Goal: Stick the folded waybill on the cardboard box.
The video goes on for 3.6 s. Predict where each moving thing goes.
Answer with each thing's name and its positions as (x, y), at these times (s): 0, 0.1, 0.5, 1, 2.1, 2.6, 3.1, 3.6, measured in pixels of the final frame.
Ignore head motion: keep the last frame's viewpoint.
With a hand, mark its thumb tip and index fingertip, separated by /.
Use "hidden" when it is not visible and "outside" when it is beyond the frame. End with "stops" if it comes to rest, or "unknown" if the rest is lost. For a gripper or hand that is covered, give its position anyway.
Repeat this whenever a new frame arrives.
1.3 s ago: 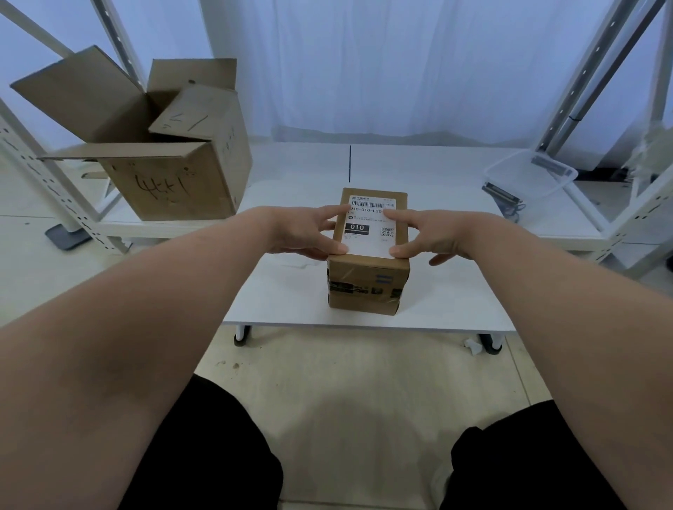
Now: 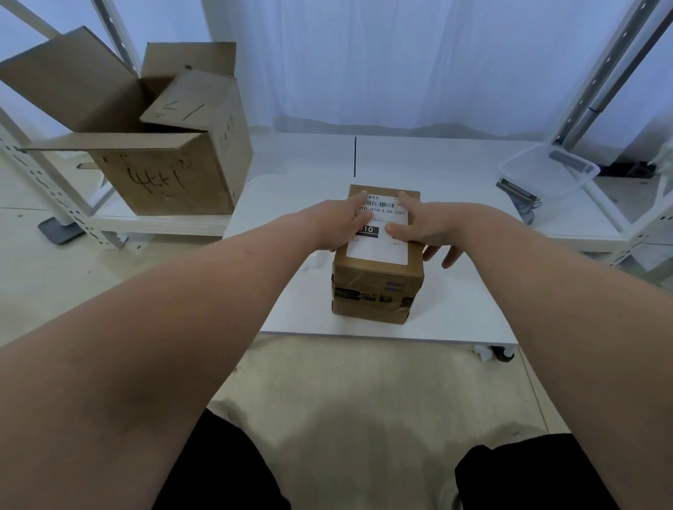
small cardboard box with white waybill: (377, 254) (377, 254) (377, 255) (376, 257) (361, 258) stops
left hand: (370, 208)/(363, 188) (371, 205)/(363, 184) (370, 200)/(366, 184) (376, 215)/(370, 189) (327, 244)/(343, 232) (337, 251)/(333, 240) (350, 225)/(325, 226) (344, 257)/(336, 213)
right hand: (383, 228)/(401, 190) (385, 225)/(398, 190) (391, 206)/(386, 190) (391, 211)/(384, 196) (395, 227)/(397, 203) (384, 238)/(370, 223) (390, 241)/(390, 223) (370, 261)/(388, 211)

